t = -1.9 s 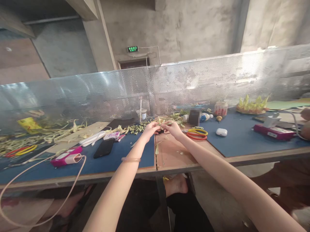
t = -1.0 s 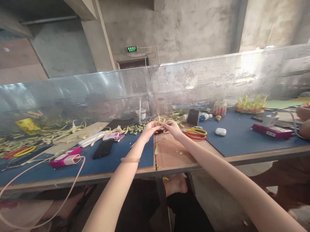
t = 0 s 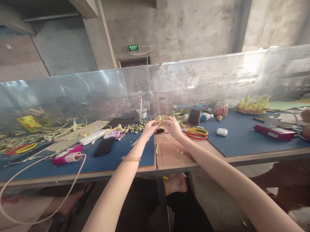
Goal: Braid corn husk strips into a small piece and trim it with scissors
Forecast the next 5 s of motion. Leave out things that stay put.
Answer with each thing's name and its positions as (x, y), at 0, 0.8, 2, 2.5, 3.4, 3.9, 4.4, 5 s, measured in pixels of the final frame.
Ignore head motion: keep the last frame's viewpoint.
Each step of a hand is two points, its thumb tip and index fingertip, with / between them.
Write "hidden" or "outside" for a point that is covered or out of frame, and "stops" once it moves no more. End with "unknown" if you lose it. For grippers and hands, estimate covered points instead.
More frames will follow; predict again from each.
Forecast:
left hand: (159, 124)/(160, 124) (164, 129)/(165, 127) (162, 127)/(162, 126) (163, 127)/(163, 125) (163, 128)/(162, 126) (161, 125)/(162, 126) (162, 127)/(161, 126) (163, 129)/(163, 126)
right hand: (161, 124)/(163, 126) (164, 123)/(166, 116) (161, 123)/(161, 124) (162, 123)/(162, 125) (162, 123)/(163, 125) (162, 124)/(164, 126) stops

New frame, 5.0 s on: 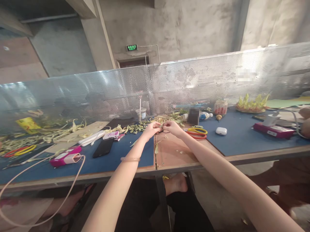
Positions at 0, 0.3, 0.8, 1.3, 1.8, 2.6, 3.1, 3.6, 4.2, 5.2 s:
left hand: (162, 129)/(162, 126) (163, 130)/(163, 127) (163, 129)/(162, 125) (162, 128)/(162, 125) (163, 129)/(163, 124) (161, 125)/(162, 125) (160, 124)/(161, 125) (160, 124)/(161, 124) (156, 121)/(156, 120) (155, 120)/(155, 120)
right hand: (162, 126)/(162, 127) (162, 126)/(162, 128) (162, 124)/(163, 126) (162, 124)/(162, 126) (162, 123)/(162, 123) (162, 124)/(162, 125) (162, 124)/(162, 124) (161, 123)/(161, 123) (158, 124)/(158, 122) (158, 129)/(157, 118)

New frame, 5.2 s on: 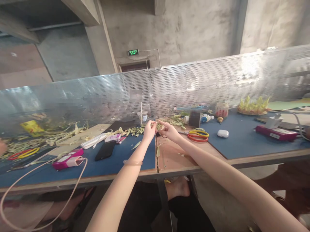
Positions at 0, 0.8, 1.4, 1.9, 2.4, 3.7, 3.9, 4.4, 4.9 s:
right hand: (159, 132)/(159, 121) (164, 134)/(160, 118) (163, 135)/(159, 119) (164, 135)/(159, 118) (165, 131)/(162, 117) (166, 131)/(164, 116) (167, 132)/(163, 116) (163, 131)/(161, 118) (163, 129)/(161, 117)

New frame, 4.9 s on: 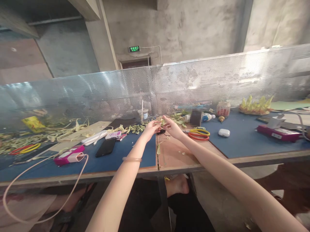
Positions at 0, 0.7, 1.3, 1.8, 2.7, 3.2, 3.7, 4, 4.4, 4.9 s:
right hand: (164, 128)/(162, 115) (158, 126)/(154, 120) (162, 130)/(156, 118) (161, 130)/(156, 119) (156, 127)/(154, 122) (157, 129)/(156, 117) (157, 124)/(159, 124) (158, 124)/(159, 125) (160, 123)/(160, 125) (157, 125)/(158, 125)

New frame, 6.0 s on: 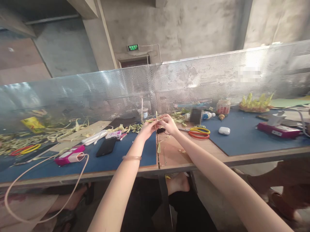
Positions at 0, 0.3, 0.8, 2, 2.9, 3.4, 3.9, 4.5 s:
right hand: (159, 120)/(159, 120) (157, 120)/(158, 122) (159, 118)/(159, 119) (154, 127)/(155, 131) (153, 129)/(155, 131) (153, 130)/(155, 131) (156, 126)/(158, 127) (158, 122)/(158, 124)

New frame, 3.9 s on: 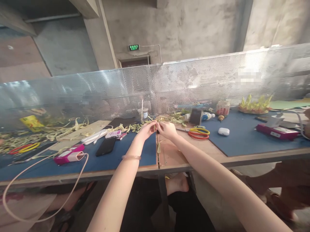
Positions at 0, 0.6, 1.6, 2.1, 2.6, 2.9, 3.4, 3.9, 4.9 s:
left hand: (155, 121)/(157, 121) (160, 125)/(162, 125) (158, 123)/(160, 123) (157, 122)/(159, 122) unknown
right hand: (156, 126)/(158, 127) (158, 122)/(158, 124) (159, 121)/(158, 125) (160, 121)/(159, 123) (161, 120)/(161, 121) (160, 121)/(159, 124) stops

